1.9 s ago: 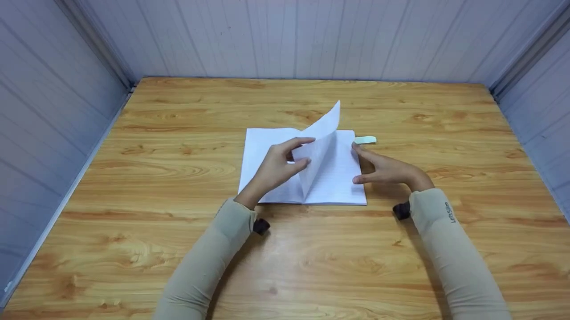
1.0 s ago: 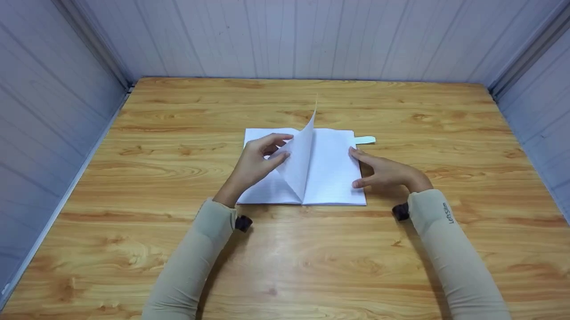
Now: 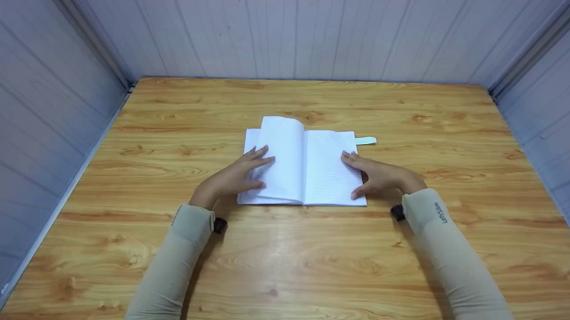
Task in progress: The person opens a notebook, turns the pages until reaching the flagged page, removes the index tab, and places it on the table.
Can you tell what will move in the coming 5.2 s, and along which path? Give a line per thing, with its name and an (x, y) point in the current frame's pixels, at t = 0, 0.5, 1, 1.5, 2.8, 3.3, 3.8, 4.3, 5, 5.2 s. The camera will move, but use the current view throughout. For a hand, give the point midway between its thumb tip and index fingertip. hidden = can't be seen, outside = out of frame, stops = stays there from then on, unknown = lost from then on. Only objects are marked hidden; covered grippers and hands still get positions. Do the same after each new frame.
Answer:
left hand: (266, 170) (260, 179) stops

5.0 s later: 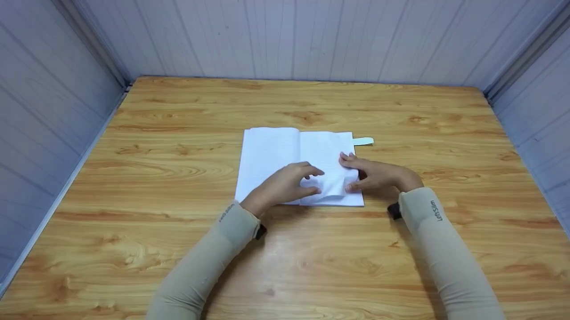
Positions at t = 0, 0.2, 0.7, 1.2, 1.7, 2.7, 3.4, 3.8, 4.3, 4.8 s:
left hand: (319, 182) (326, 186) (335, 191) (333, 188) (330, 180) (310, 149) (295, 146) (289, 146) (279, 152) (269, 166)

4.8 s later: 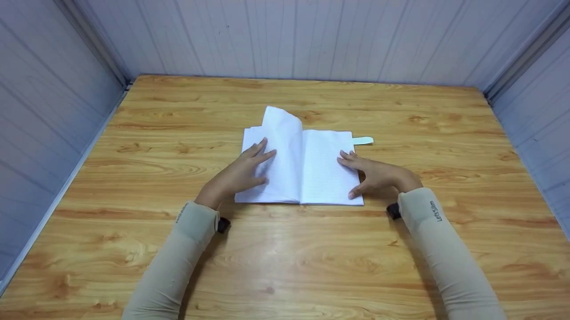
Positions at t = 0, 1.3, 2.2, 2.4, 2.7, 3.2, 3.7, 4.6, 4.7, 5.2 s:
left hand: (269, 164) (259, 179) unknown

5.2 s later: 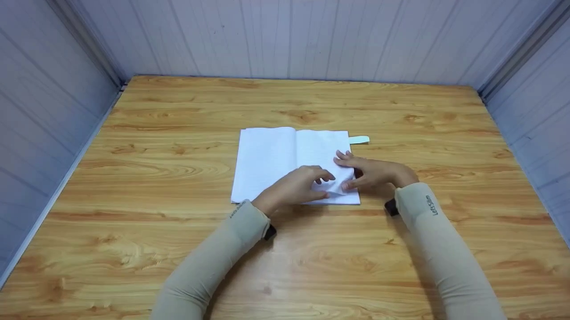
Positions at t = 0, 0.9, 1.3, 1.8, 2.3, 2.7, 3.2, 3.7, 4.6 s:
left hand: (329, 187) (330, 183) (327, 172) (309, 152) (285, 142) (275, 143) (272, 143) (268, 153) (259, 175)
right hand: (335, 172) (337, 171) (346, 159) (343, 152) (340, 157) unknown

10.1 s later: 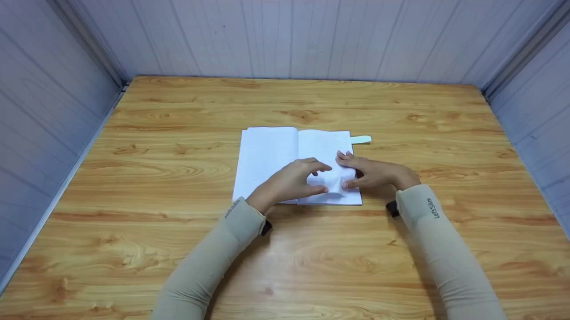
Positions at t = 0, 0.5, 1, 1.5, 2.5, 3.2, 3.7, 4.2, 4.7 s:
left hand: (327, 179) (335, 187) (332, 187) (331, 185) (319, 158) (299, 143) (284, 141) (280, 142) (274, 154)

